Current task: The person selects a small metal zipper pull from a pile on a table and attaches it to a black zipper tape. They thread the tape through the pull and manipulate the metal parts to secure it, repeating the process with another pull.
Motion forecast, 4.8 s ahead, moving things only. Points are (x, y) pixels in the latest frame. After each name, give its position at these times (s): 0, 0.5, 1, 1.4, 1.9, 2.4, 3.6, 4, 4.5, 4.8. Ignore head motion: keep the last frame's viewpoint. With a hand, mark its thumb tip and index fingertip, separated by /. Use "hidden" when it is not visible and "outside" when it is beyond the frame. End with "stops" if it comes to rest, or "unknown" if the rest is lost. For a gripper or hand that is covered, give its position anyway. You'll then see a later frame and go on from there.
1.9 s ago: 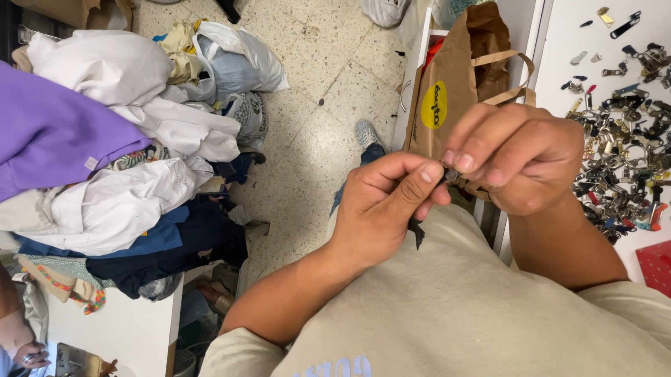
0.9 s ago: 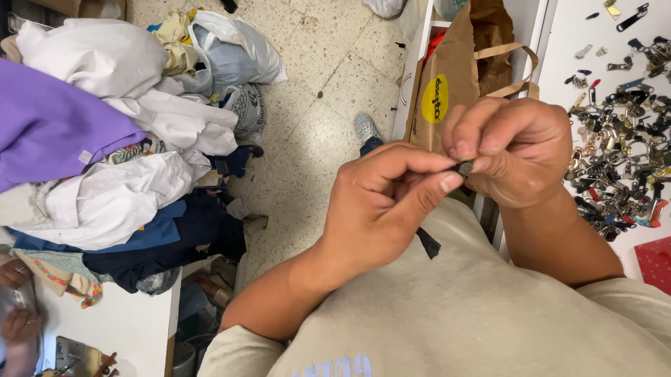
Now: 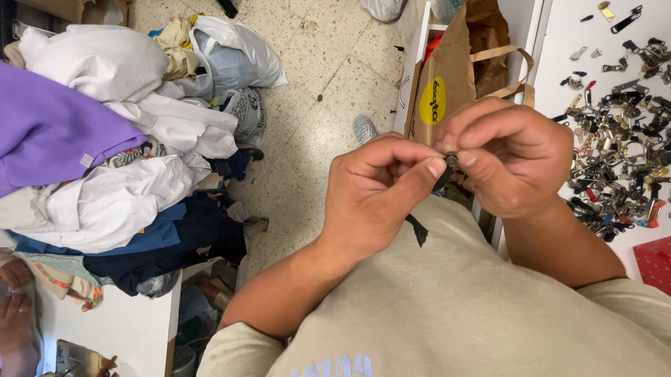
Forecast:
black zipper tape: (439, 180) (445, 240) (411, 210) (415, 207) (417, 205) (424, 208) (460, 177) (447, 217) (436, 240) (435, 237)
small metal zipper slider: (452, 160) (470, 188) (466, 188) (478, 193) (479, 186) (484, 192) (497, 226) (507, 211) (486, 175) (481, 165)
left hand: (438, 166)/(438, 164) (458, 191)/(456, 178) (454, 184)/(451, 179) (460, 188)/(454, 183) (460, 184)/(453, 178) (470, 190)/(460, 183) (473, 230)/(475, 215) (491, 213)/(490, 196) (469, 180)/(466, 186) (467, 177)/(463, 185)
right hand: (456, 155)/(462, 143) (480, 200)/(496, 188) (459, 198)/(477, 183) (475, 199)/(494, 191) (475, 194)/(494, 185) (478, 201)/(507, 186) (486, 244)/(515, 231) (497, 218)/(519, 205) (494, 175)/(493, 159) (493, 159)/(496, 147)

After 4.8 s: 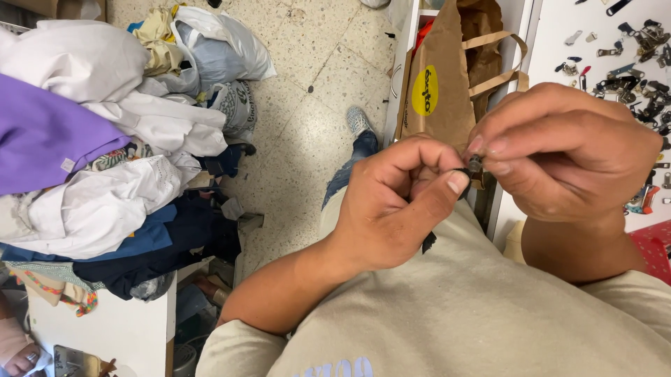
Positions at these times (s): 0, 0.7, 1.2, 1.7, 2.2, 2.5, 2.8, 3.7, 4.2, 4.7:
black zipper tape: (429, 241) (425, 156) (397, 161) (415, 154) (406, 145) (411, 207) (417, 155) (401, 176) (374, 177) (383, 175)
small metal zipper slider: (475, 163) (439, 126) (458, 88) (444, 89) (429, 91) (465, 83) (501, 116) (445, 155) (450, 133) (453, 151)
left hand: (461, 177)/(457, 185) (424, 140)/(424, 121) (400, 123)/(435, 103) (406, 150)/(453, 143) (410, 151)/(407, 134) (422, 138)/(431, 112) (446, 166)/(445, 144) (432, 176)/(433, 164) (421, 171)/(426, 153) (421, 172)/(425, 161)
right hand: (488, 156)/(491, 144) (434, 131)/(439, 115) (453, 97)/(452, 77) (432, 120)/(418, 95) (413, 136)/(429, 103) (436, 122)/(459, 95) (505, 146)/(503, 127) (447, 160)/(470, 161) (464, 143)/(439, 122) (459, 157)/(464, 138)

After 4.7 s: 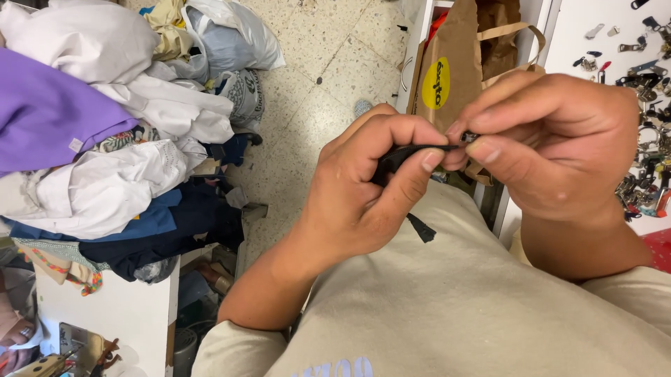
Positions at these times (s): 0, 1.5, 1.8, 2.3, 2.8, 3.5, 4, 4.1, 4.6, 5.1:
black zipper tape: (396, 158) (422, 164) (416, 159) (411, 151) (412, 150) (433, 173) (433, 204) (433, 207) (434, 210) (432, 223)
small metal zipper slider: (469, 137) (484, 154) (477, 150) (479, 147) (477, 141) (493, 154) (504, 188) (507, 190) (505, 195) (498, 204)
left hand: (436, 155)/(441, 144) (463, 160)/(460, 177) (460, 155)/(453, 170) (456, 148)/(453, 154) (458, 145)/(458, 156) (465, 159)/(466, 149) (477, 182)/(477, 169) (477, 184)/(477, 171) (477, 186)/(481, 172) (474, 199)/(478, 188)
right hand: (475, 143)/(481, 124) (503, 156)/(492, 137) (491, 155)/(488, 135) (497, 148)/(492, 132) (493, 140)/(493, 128) (508, 150)/(517, 138) (500, 191)/(528, 183) (501, 196)/(530, 183) (501, 204)/(530, 191) (498, 215)/(522, 203)

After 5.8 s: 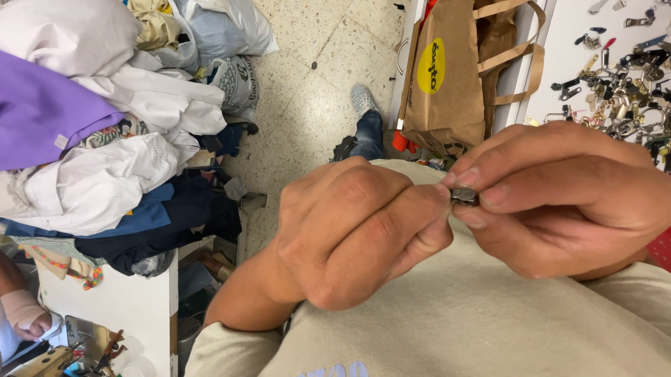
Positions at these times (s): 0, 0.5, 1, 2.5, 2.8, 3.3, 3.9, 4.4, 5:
black zipper tape: (344, 150) (344, 146) (334, 152) (388, 189) (386, 185) (385, 164) (373, 162) (384, 170) (445, 20)
small metal zipper slider: (464, 196) (449, 188) (446, 184) (459, 184) (454, 180) (449, 172) (426, 165) (443, 130) (497, 12)
left hand: (438, 190)/(437, 193) (422, 179)/(424, 190) (424, 185)/(417, 189) (433, 190)/(423, 186) (431, 190)/(424, 182) (424, 179)/(425, 179) (404, 171)/(406, 167) (392, 144)/(387, 152) (468, 30)/(472, 31)
right hand: (461, 207)/(493, 194) (450, 198)/(469, 175) (447, 186)/(466, 162) (460, 201)/(471, 173) (465, 191)/(464, 167) (464, 176)/(458, 161) (438, 166)/(431, 148) (454, 130)/(440, 122) (503, 15)/(500, 9)

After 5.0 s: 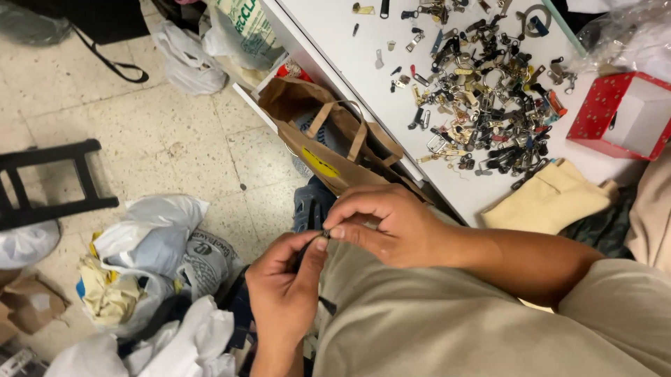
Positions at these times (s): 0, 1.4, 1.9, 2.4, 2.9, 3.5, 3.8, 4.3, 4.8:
black zipper tape: (301, 254) (394, 260) (415, 262) (401, 272) (398, 259) (416, 250) (414, 249) (433, 245) (429, 244)
small metal zipper slider: (326, 234) (410, 234) (434, 244) (427, 260) (426, 244) (428, 244) (428, 248) (428, 245) (438, 239)
left hand: (321, 241)/(324, 236) (411, 238)/(415, 231) (429, 241)/(430, 242) (423, 260)/(423, 251) (437, 259)/(429, 236) (429, 255)/(422, 247) (428, 256)/(421, 242) (432, 255)/(431, 241) (434, 245)/(436, 228)
right hand: (332, 234)/(327, 226) (417, 235)/(418, 232) (439, 253)/(453, 234) (451, 276)/(447, 245) (435, 243)/(433, 237) (437, 245)/(429, 228) (436, 247)/(435, 241) (431, 242)/(439, 234) (453, 234)/(449, 226)

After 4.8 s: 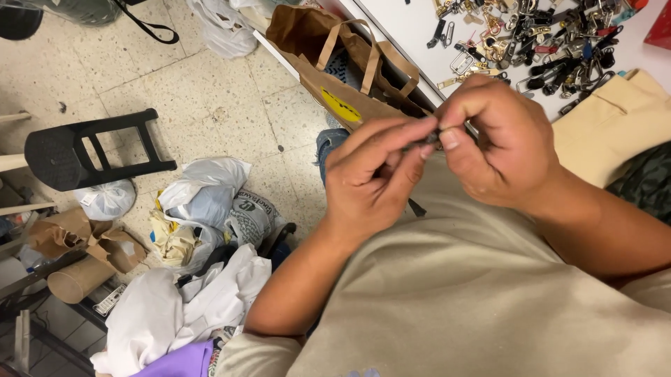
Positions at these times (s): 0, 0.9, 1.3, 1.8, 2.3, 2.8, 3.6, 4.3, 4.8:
black zipper tape: (421, 145) (439, 161) (419, 182) (201, 133) (203, 167) (284, 142) (398, 151) (400, 141) (391, 152)
small metal zipper slider: (432, 138) (427, 160) (432, 167) (435, 203) (476, 212) (459, 203) (428, 175) (441, 182) (429, 176)
left hand: (428, 146)/(426, 121) (416, 161)/(427, 147) (415, 160)/(426, 156) outside/(23, 104) outside (79, 147)/(65, 148) (420, 197)/(420, 185) (428, 202)/(421, 192) (417, 191)/(407, 185)
right hand: (448, 129)/(448, 124) (426, 160)/(431, 145) (446, 162)/(442, 149) (455, 196)/(441, 192) (489, 208)/(476, 204) (470, 205)/(463, 196) (434, 187)/(441, 169) (440, 191)/(468, 193) (428, 180)/(451, 185)

